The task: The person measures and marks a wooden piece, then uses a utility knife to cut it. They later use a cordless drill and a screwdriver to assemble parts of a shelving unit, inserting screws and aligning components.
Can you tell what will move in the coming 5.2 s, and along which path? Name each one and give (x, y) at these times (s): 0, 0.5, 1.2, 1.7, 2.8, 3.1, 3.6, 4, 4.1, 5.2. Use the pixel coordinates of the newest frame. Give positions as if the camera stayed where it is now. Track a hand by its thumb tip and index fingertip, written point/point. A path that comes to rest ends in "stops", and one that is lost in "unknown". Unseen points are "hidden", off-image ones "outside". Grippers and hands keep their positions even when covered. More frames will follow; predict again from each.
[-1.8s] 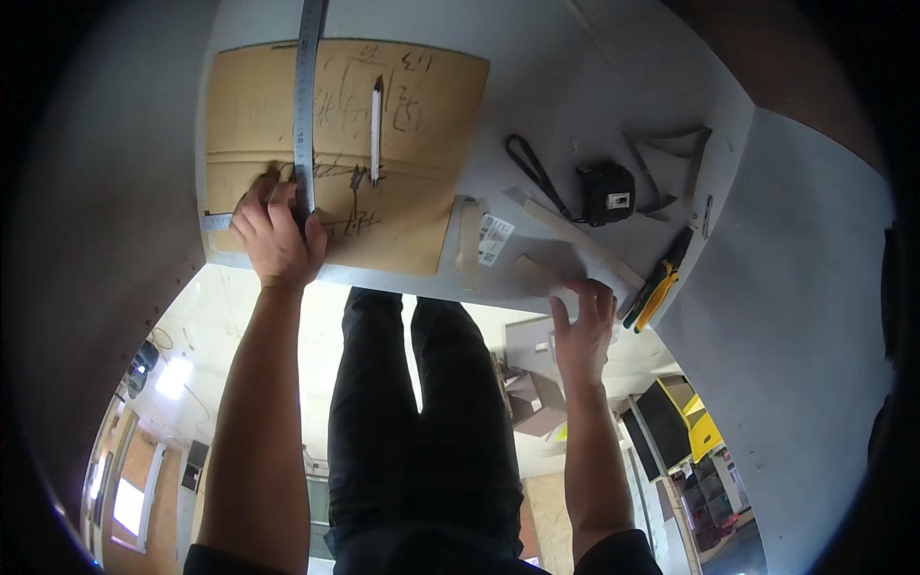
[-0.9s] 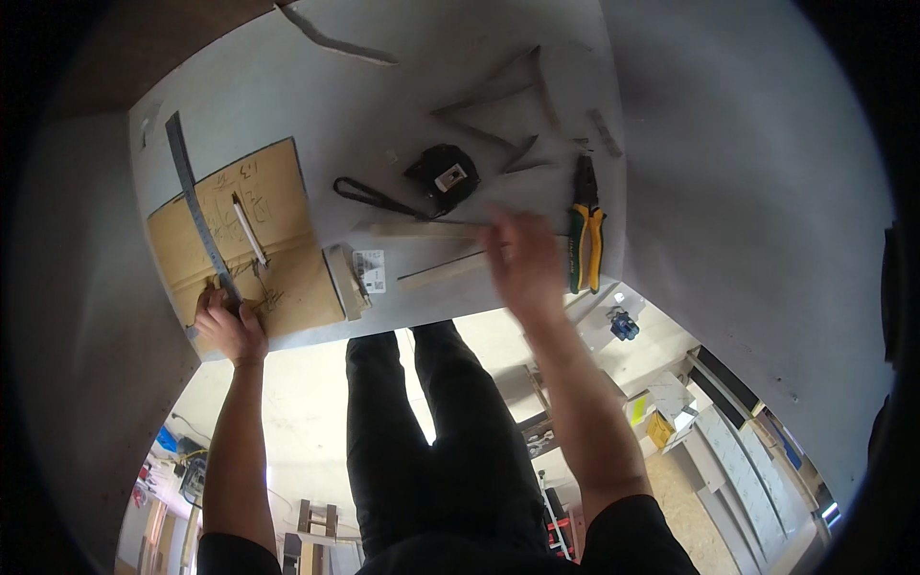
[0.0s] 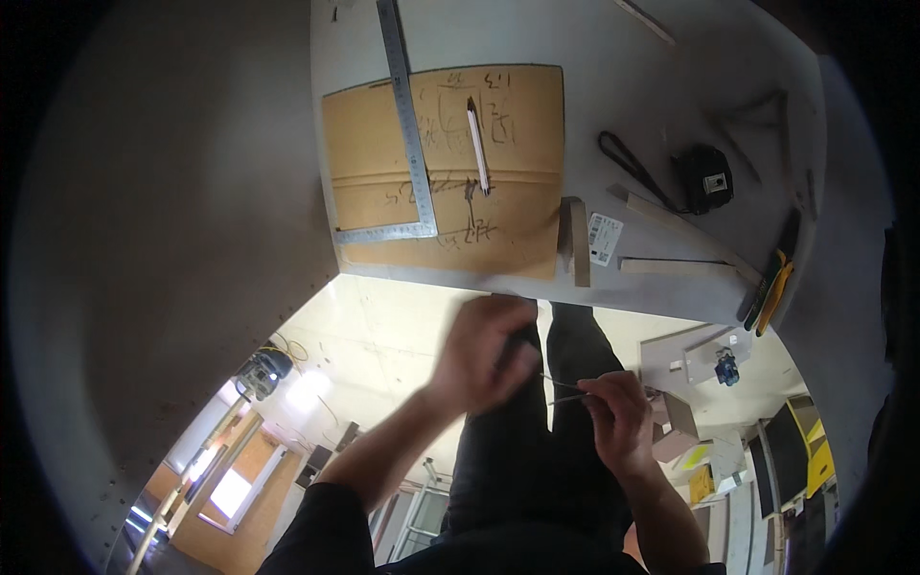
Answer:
small bent grey edge-banding scrap: (566, 391) (571, 409) (550, 392) hidden hidden hidden hidden hidden hidden hidden
left hand: (524, 352)/(525, 304) (565, 418)/(562, 413) (541, 400)/(528, 397) (548, 409)/(560, 371) (533, 398)/(530, 394) (541, 389)/(537, 390) (540, 391)/(537, 384) (542, 379)/(539, 374) stops
right hand: (593, 394)/(592, 384) (575, 419)/(577, 416) (561, 395)/(573, 397) (580, 376)/(568, 382) (544, 398)/(553, 408) (547, 394)/(558, 400) (543, 403)/(557, 401) (540, 395)/(554, 391) stops

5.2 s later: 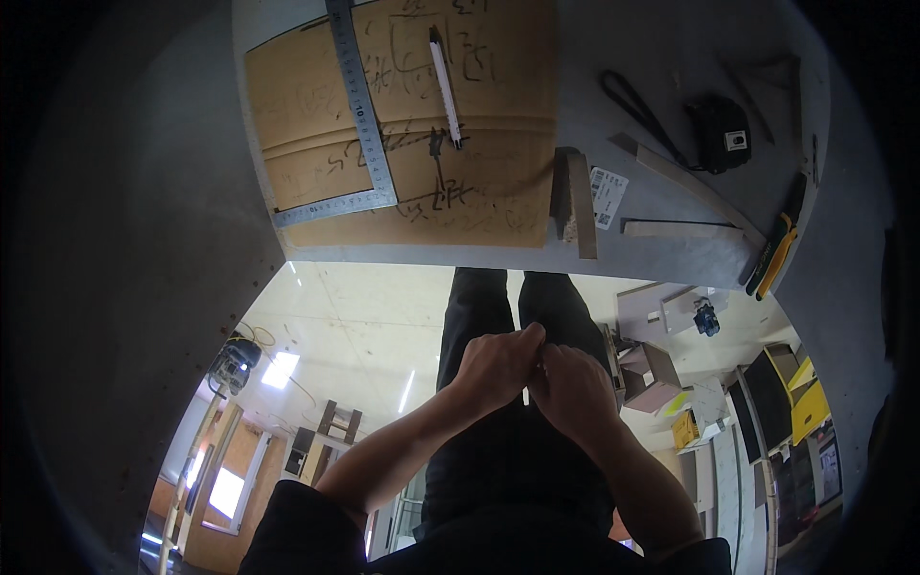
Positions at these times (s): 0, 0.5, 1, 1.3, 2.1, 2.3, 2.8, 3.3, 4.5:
left hand: (536, 351)/(527, 348) (532, 352)/(525, 348) (531, 349)/(529, 339) (532, 344)/(531, 333) (532, 337)/(531, 331) (532, 338)/(530, 330) (534, 335)/(532, 327) (530, 342)/(525, 334) (435, 291)/(433, 282)
right hand: (536, 371)/(548, 367) (534, 371)/(546, 368) (534, 370)/(549, 368) (532, 368)/(548, 369) (532, 368)/(546, 367) (532, 368)/(546, 366) (532, 366)/(547, 365) (531, 368)/(546, 363) (666, 228)/(677, 221)

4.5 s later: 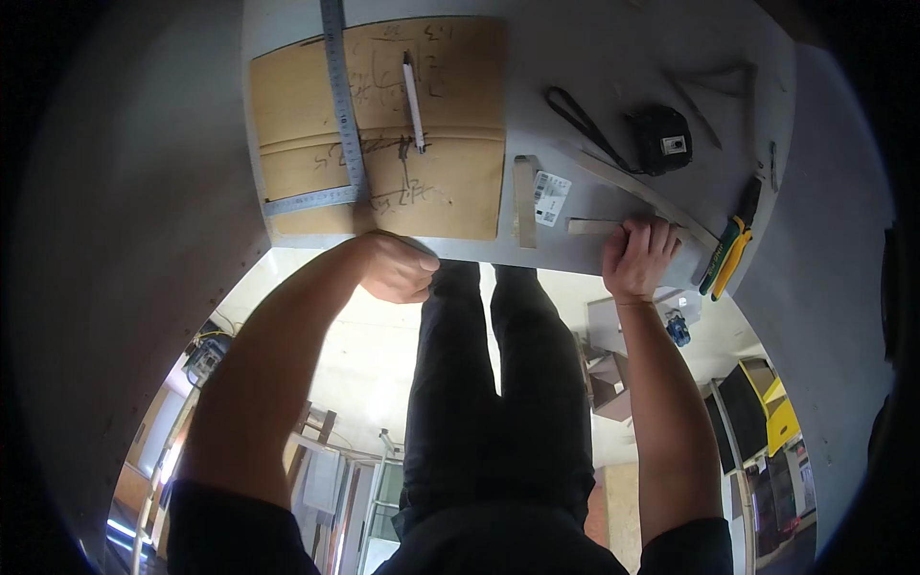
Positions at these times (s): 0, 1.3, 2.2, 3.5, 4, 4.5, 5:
left hand: (403, 284)/(401, 275) (401, 251)/(411, 252) (395, 253)/(400, 251) (387, 254)/(379, 257) (389, 254)/(379, 259) stops

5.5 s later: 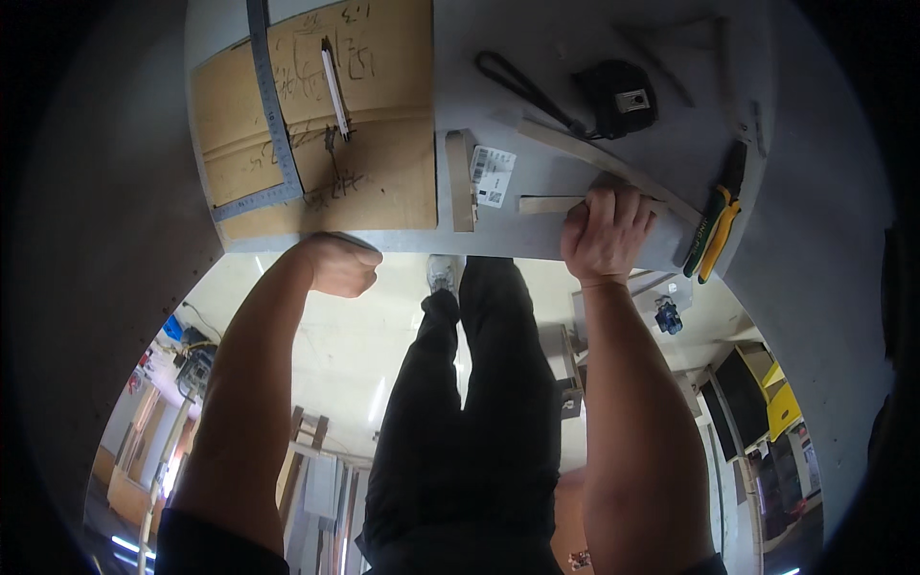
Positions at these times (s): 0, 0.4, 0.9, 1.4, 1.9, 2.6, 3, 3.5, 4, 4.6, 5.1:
folded bundle of beige edge-banding strips: (460, 181) (460, 181) (460, 181) (460, 181) (462, 177) (445, 233) outside outside outside outside outside
left hand: (338, 265)/(337, 265) (348, 275)/(357, 271) (409, 324)/(410, 312) (442, 41)/outside (448, 166)/(431, 128) (439, 220)/(431, 185) (380, 548)/(352, 544) outside/(397, 567) outside outside outside
right hand: (583, 206)/(594, 198) (586, 212)/(598, 203) (581, 208)/(594, 197) (559, 202)/(578, 187) (568, 207)/(587, 192) (574, 200)/(589, 187) (520, 404)/(501, 362) outside outside outside outside

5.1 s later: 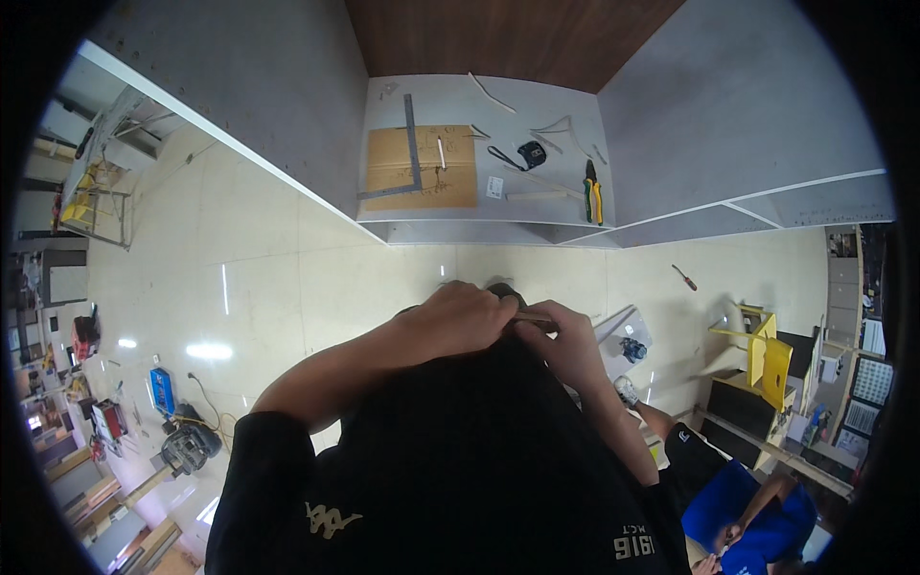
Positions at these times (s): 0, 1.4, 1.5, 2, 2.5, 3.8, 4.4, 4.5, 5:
folded bundle of beige edge-banding strips: (532, 316) (507, 309) (506, 308) (508, 305) (506, 290) (515, 298) (513, 303) (519, 305) (484, 326)
left hand: (498, 320)/(494, 312) (478, 287)/(506, 264) (476, 277)/(504, 260) (508, 301)/(512, 277) (493, 296)/(497, 274) (492, 289)/(505, 260) (503, 308)/(513, 280) (501, 310)/(505, 291) (477, 331)/(476, 329)
right hand: (518, 327)/(523, 307) (539, 320)/(519, 371) (538, 317)/(516, 369) (537, 308)/(510, 355) (516, 327)/(522, 308) (523, 312)/(517, 296) (525, 317)/(517, 314) (525, 317)/(524, 309) (500, 338)/(497, 334)

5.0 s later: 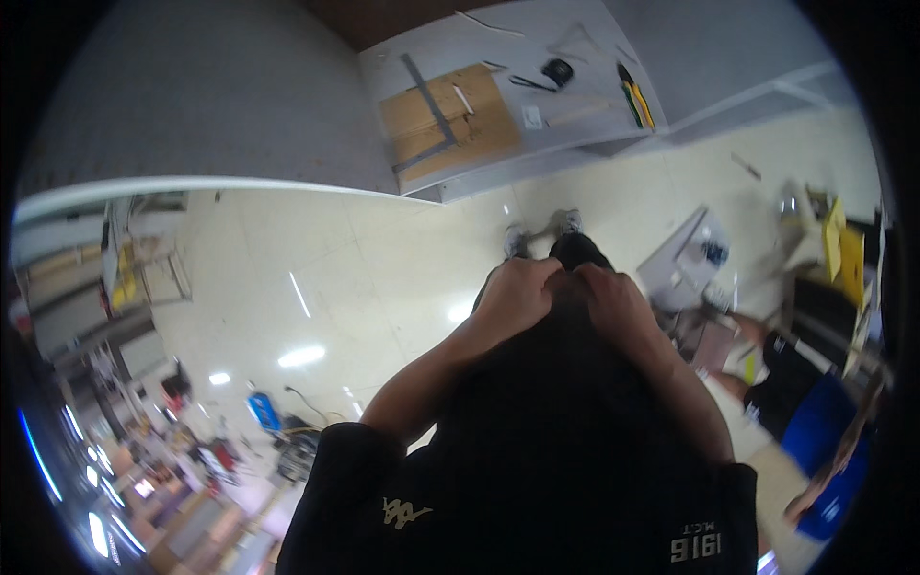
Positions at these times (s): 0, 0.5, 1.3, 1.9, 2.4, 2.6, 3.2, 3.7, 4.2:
folded bundle of beige edge-banding strips: (566, 275) (586, 347) (548, 507) (403, 469) (299, 343) (313, 314) (369, 228) (517, 191) (668, 185)
left hand: (560, 282)/(559, 280) (577, 352)/(584, 335) (536, 512)/(537, 502) (405, 472)/(421, 461) (305, 351)/(320, 363) (319, 317)/(328, 332) (380, 235)/(386, 256) (518, 195)/(502, 210) (661, 205)/(655, 217)
right hand: (587, 285)/(583, 281) (593, 363)/(591, 360) (561, 515)/(549, 514) (422, 489)/(413, 473) (413, 414)/(408, 411) (510, 297)/(500, 299) (530, 204)/(527, 202) (592, 339)/(588, 336) (583, 361)/(581, 358)

